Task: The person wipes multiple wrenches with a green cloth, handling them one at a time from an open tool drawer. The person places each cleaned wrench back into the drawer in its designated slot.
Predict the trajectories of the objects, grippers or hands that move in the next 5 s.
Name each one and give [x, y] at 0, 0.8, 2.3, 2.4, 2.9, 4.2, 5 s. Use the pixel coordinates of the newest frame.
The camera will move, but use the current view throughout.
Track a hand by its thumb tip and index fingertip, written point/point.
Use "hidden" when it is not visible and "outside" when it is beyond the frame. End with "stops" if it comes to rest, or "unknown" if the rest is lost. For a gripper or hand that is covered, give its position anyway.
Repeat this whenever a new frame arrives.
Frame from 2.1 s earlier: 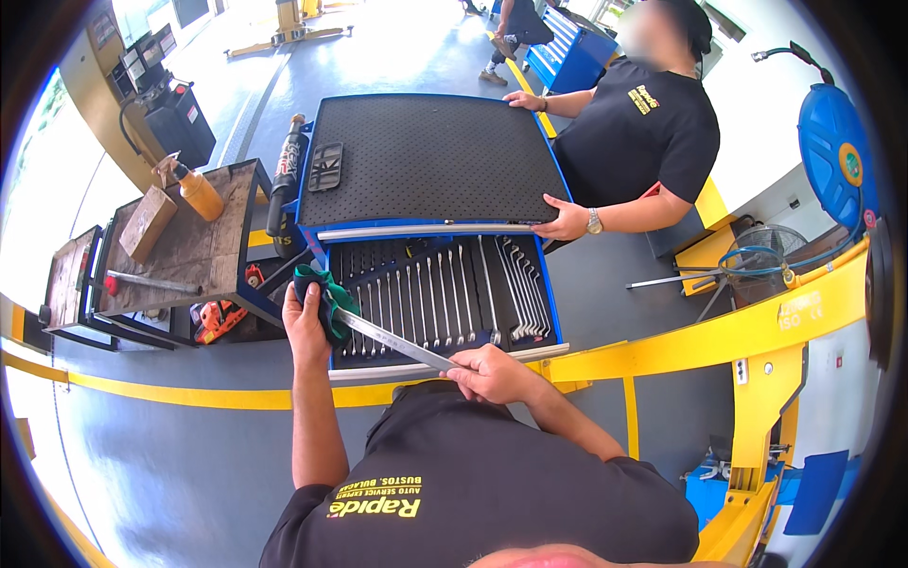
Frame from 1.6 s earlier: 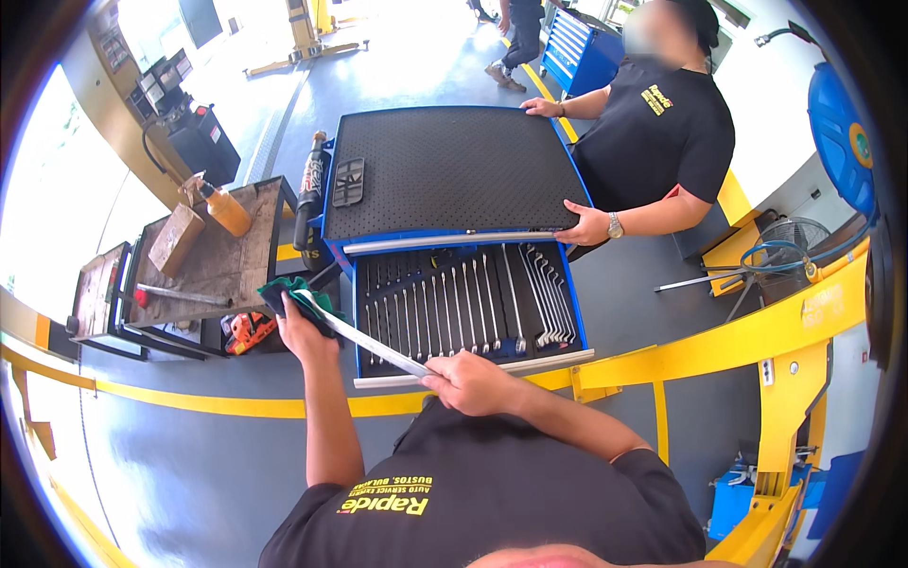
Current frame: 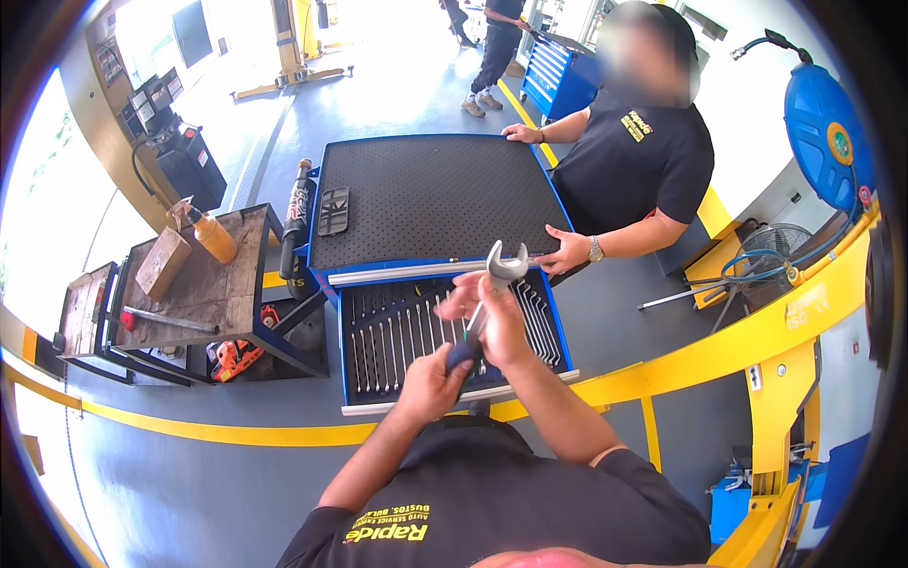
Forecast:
green and dark cloth: [463, 356] [428, 379] [467, 412] [464, 407] [400, 385] [403, 396] [403, 392]
large silver combination wrench: [482, 310] [476, 366] [494, 345] [491, 347] [494, 334] [485, 331] [481, 328]
left hand: [466, 360]/[458, 359] [420, 379]/[429, 362] [474, 391]/[465, 401] [468, 383]/[461, 398] [404, 383]/[391, 386] [407, 401]/[395, 403] [408, 394]/[394, 396]
right hand: [488, 277]/[462, 282] [481, 369]/[480, 357] [499, 340]/[495, 337] [496, 338]/[493, 334] [489, 327]/[494, 307] [484, 329]/[485, 307] [499, 366]/[497, 342]

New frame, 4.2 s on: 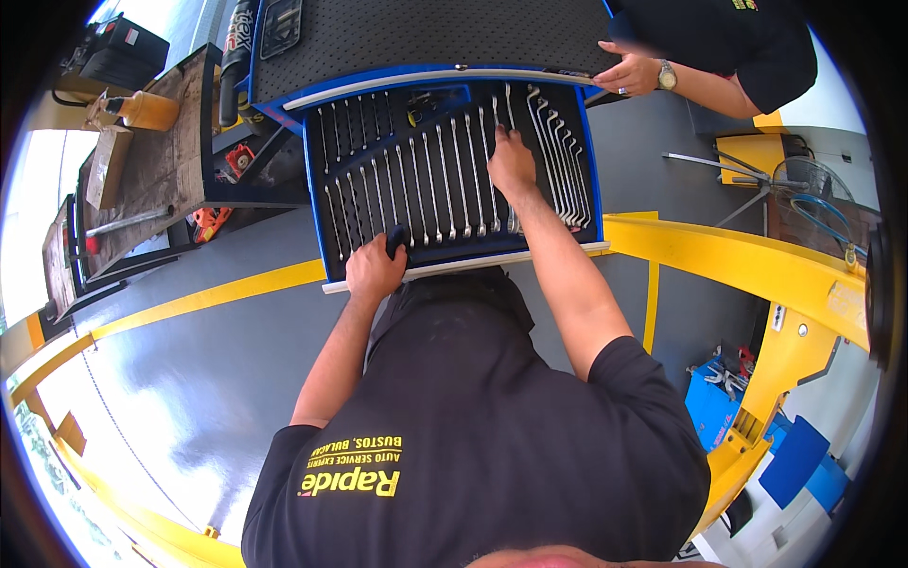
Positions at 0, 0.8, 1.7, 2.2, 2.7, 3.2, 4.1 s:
green and dark cloth: [396, 241] [395, 237] [406, 224] [399, 223] [400, 228] [395, 223] [389, 225]
largest silver combination wrench: [512, 125] [512, 125] [512, 125] [501, 160] [502, 166] [509, 168] [536, 167]
left hand: [401, 248]/[385, 250] [401, 239]/[385, 241] [409, 236]/[394, 236] [403, 229]/[388, 231] [405, 236]/[388, 235] [401, 229]/[384, 229] [391, 224]/[380, 233]
right hand: [499, 156]/[502, 129] [516, 206]/[515, 174] [515, 227]/[517, 194] [515, 218]/[520, 198] [508, 225]/[514, 203] [523, 221]/[532, 197] [565, 174]/[561, 192]

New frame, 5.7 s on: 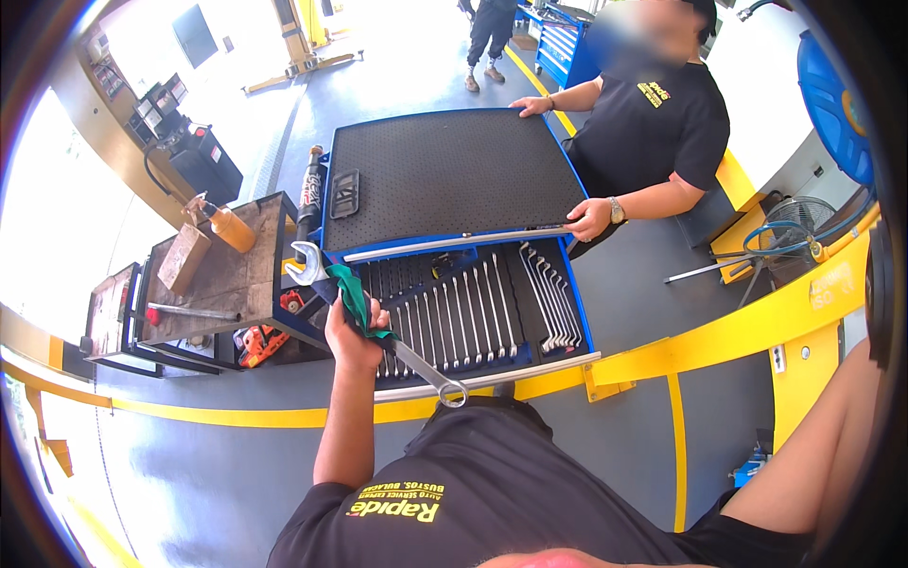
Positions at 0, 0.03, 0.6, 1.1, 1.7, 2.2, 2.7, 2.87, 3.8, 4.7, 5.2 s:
green and dark cloth: [352, 298] [351, 297] [355, 297] [350, 306] [388, 284] [380, 276] [316, 284] [320, 302] [347, 302] [353, 330] [405, 380]
largest silver combination wrench: [380, 335] [380, 332] [379, 333] [373, 335] [406, 317] [404, 318] [413, 338] [413, 349] [431, 337] [438, 360] [480, 370]
left hand: [338, 289]/[353, 290] [339, 289]/[355, 290] [343, 290]/[355, 292] [343, 293]/[357, 289] [367, 274]/[371, 269] [355, 256]/[358, 252] [274, 271]/[300, 252] [318, 307]/[325, 284] [349, 296]/[347, 290] [368, 330]/[366, 319] [420, 380]/[419, 372]

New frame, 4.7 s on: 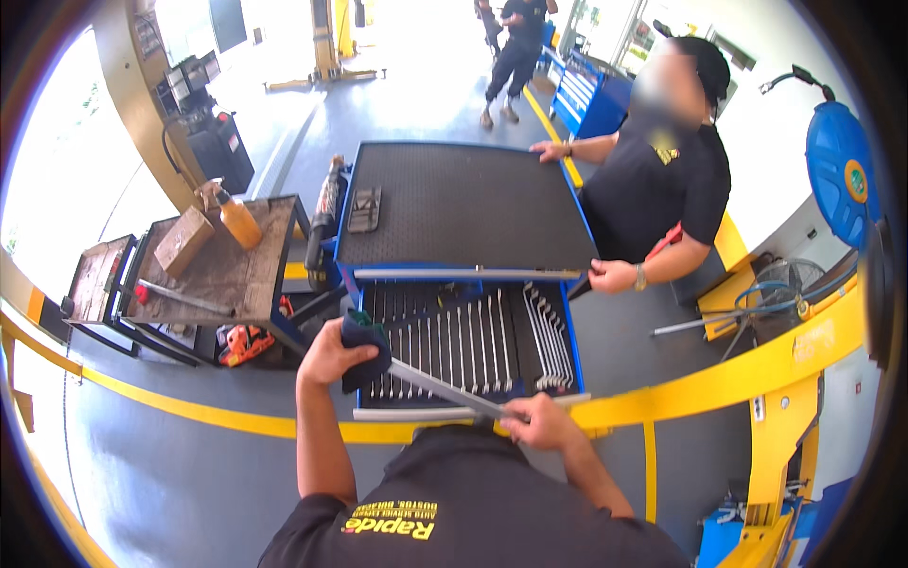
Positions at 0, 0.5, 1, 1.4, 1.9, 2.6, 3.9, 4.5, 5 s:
green and dark cloth: [365, 349] [407, 405] [460, 405] [488, 380] [356, 330] [419, 311] [443, 315] [426, 316] [475, 380]
largest silver combination wrench: [443, 389] [482, 403] [471, 398] [446, 379] [480, 344] [436, 344] [446, 318] [425, 315] [514, 328]
left hand: [380, 351]/[379, 340] [424, 407]/[422, 398] [456, 411]/[455, 401] [479, 385]/[471, 378] [352, 335]/[354, 316] [352, 303]/[406, 274] [406, 286]/[429, 281] [395, 286]/[412, 287] [482, 373]/[466, 370]
right hand: [507, 418]/[504, 414] [543, 400]/[549, 381] [516, 396]/[524, 383] [500, 374]/[506, 360] [551, 366]/[559, 364] [486, 406]/[483, 404] [469, 386]/[471, 387] [467, 377]/[468, 380] [537, 306]/[517, 308]

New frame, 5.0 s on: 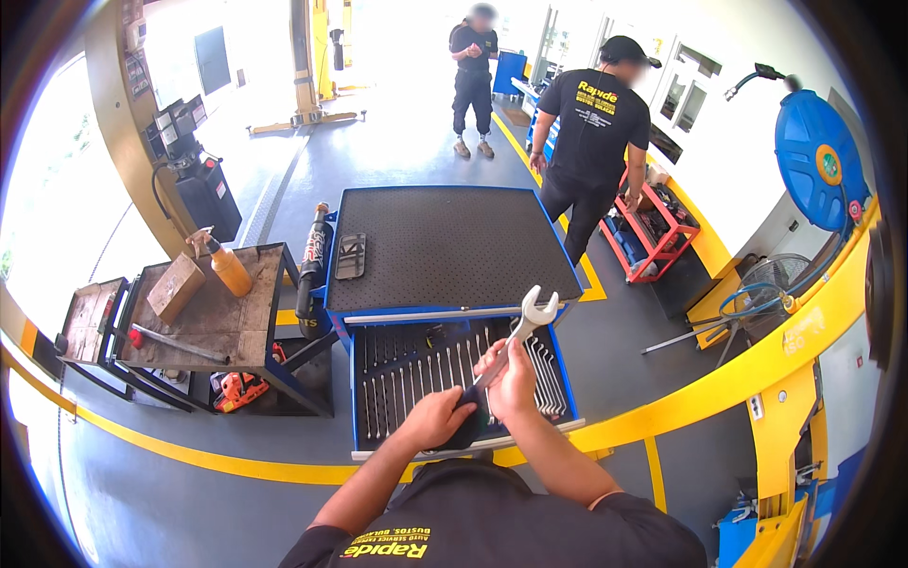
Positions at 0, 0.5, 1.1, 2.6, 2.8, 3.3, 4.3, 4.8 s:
green and dark cloth: [465, 416] [416, 425] [423, 407] [401, 436] [400, 445] [402, 448] [402, 439] [401, 431]
largest silver combination wrench: [499, 364] [492, 378] [477, 399] [527, 396] [512, 385] [506, 376] stops
left hand: [472, 409]/[456, 408] [421, 410]/[424, 403] [420, 409]/[428, 393] [406, 440]/[394, 438] [405, 447]/[392, 446] [406, 454]/[393, 453] [405, 445]/[392, 442] [406, 437]/[392, 428]
right hand: [520, 340]/[500, 345] [501, 369]/[496, 362] [470, 406]/[463, 397] [520, 404]/[528, 383] [507, 393]/[513, 368] [504, 389]/[506, 361] [507, 415]/[509, 392] [513, 422]/[518, 408]

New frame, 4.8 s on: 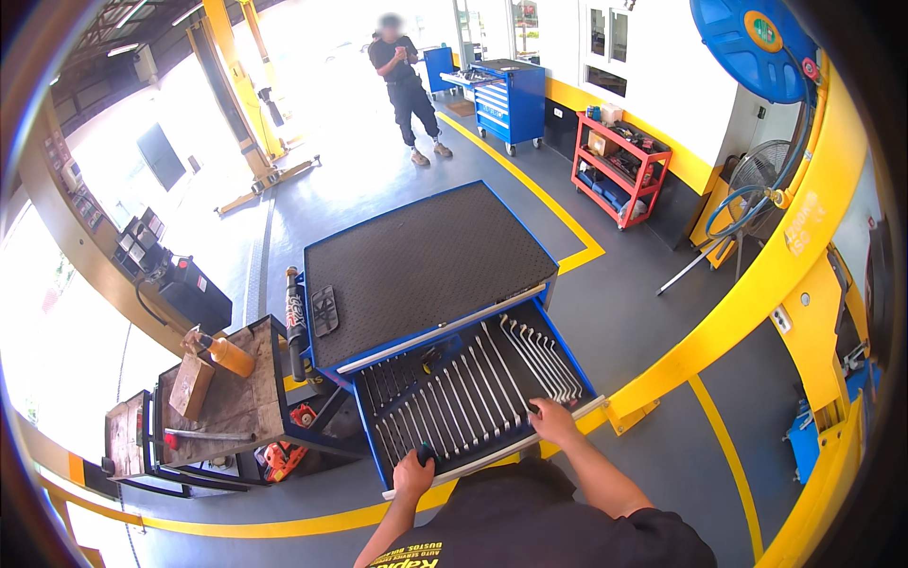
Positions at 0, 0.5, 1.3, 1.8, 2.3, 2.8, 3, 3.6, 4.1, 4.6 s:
green and dark cloth: [426, 456] [327, 395] [397, 461] [420, 456] [422, 464] [420, 467] [424, 466] [424, 462] stops
left hand: [431, 460]/[417, 455] [315, 388]/[310, 364] [398, 451]/[402, 439] [421, 459]/[414, 454] [420, 459]/[414, 454] [417, 459]/[409, 459] [420, 458]/[413, 460] [425, 457]/[414, 457] [425, 460]/[414, 460] [422, 455]/[408, 450]
right hand: [530, 416]/[532, 400] [585, 307]/[578, 302] [556, 378]/[554, 367] [531, 425]/[531, 409] [554, 405]/[560, 401] [556, 415]/[557, 398] [559, 419]/[559, 392] [552, 414]/[550, 397] [558, 414]/[556, 401] [558, 383]/[559, 382]

